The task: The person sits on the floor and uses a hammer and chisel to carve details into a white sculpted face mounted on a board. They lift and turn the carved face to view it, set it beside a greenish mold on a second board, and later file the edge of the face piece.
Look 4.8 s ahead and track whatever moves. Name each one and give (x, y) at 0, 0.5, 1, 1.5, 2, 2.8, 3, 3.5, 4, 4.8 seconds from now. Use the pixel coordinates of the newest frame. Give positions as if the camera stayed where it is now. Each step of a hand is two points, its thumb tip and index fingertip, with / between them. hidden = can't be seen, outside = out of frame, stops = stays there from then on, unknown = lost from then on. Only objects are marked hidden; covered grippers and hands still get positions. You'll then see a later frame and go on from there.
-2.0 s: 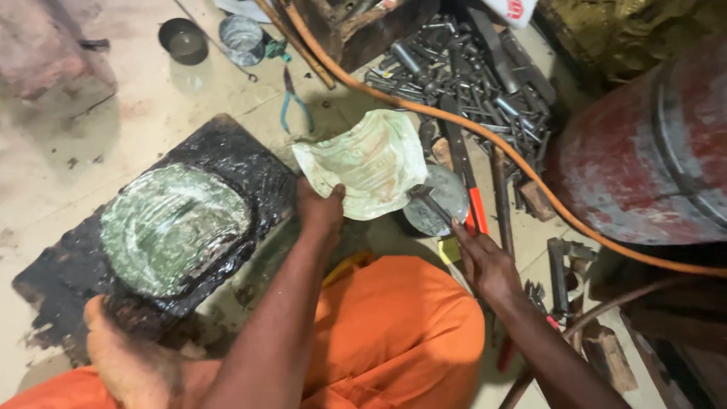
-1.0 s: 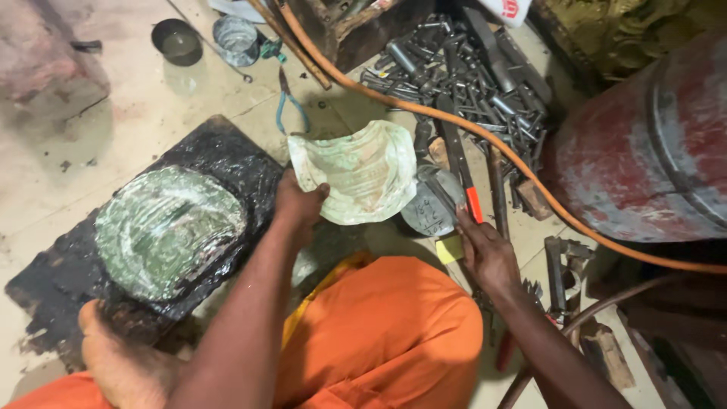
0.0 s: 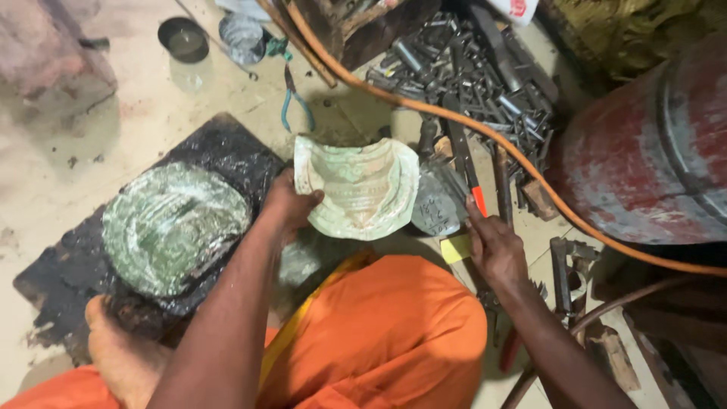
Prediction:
pale embossed face plate: (359, 189) (361, 188) (359, 190) (366, 185) (365, 195) (374, 154) (373, 155) (373, 154) (376, 153) (382, 147)
small metal hammer: (468, 204) (453, 227) (471, 213) (457, 228) (458, 216) (466, 210) (471, 203) (465, 216) (455, 220) (449, 227)
left hand: (324, 194)/(318, 176) (325, 193)/(315, 178) (327, 197)/(314, 184) (312, 197)/(311, 207) (317, 228)/(319, 218) (338, 197)/(337, 188) (339, 197)/(336, 188) (346, 199)/(341, 190) (357, 203)/(348, 194) (370, 200)/(360, 190)
right hand: (470, 226)/(466, 199) (468, 250)/(465, 225) (474, 236)/(478, 210) (471, 253)/(468, 227) (465, 240)/(466, 212) (470, 227)/(471, 202) (471, 232)/(472, 205) (465, 241)/(465, 215) (464, 243)/(464, 217) (462, 252)/(457, 227)

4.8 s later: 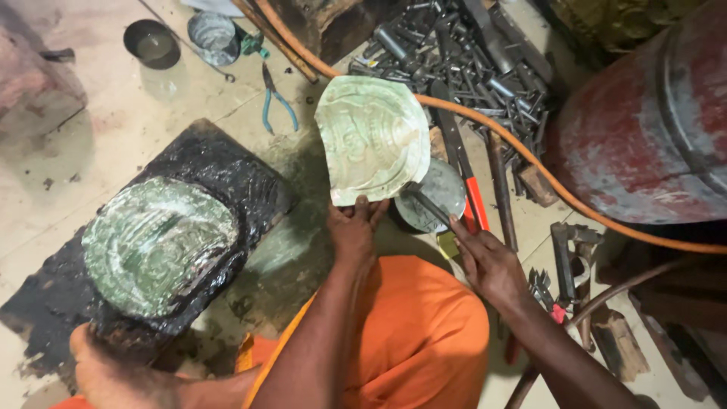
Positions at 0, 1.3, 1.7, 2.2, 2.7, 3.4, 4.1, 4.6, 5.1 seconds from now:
pale embossed face plate: (371, 140) (370, 141) (369, 142) (367, 147) (364, 154) (357, 163) (351, 168) (352, 177) (348, 182)
small metal hammer: (445, 219) (455, 214) (458, 212) (464, 205) (462, 202) (459, 200) (444, 207) (462, 199) (459, 200)
left hand: (363, 196)/(352, 187) (361, 196)/(351, 184) (354, 199)/(344, 188) (345, 200)/(340, 188) (337, 210)/(334, 197) (322, 211)/(323, 201) (321, 198)/(304, 194) (325, 203)/(304, 190) (315, 200)/(298, 183)
right hand: (461, 245)/(454, 219) (465, 241)/(460, 219) (472, 238)/(469, 212) (471, 232)/(469, 203) (469, 225)/(469, 201) (463, 224)/(463, 196) (454, 234)/(450, 206) (464, 226)/(464, 200) (463, 229)/(459, 201)

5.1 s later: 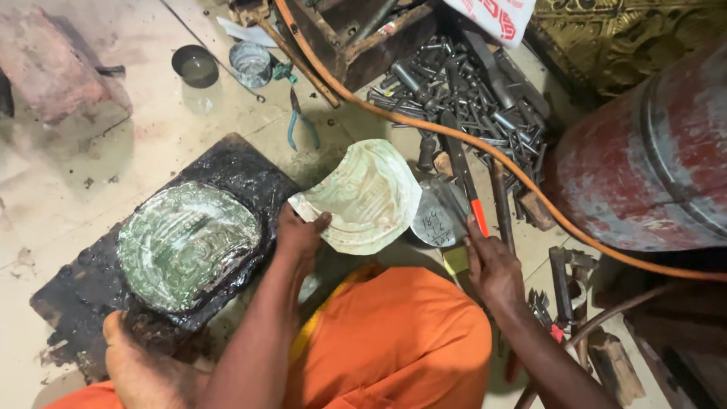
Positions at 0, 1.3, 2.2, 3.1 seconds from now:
pale embossed face plate: (362, 199) (360, 209) (312, 197) (214, 231)
small metal hammer: (467, 219) (463, 228) (482, 219) (482, 219)
left hand: (330, 214)/(315, 197) (321, 215)/(309, 194) (163, 213)/(150, 166) (104, 319)/(101, 308)
right hand: (470, 246)/(467, 219) (475, 256)/(472, 231) (337, 217)/(342, 192) (196, 254)/(170, 215)

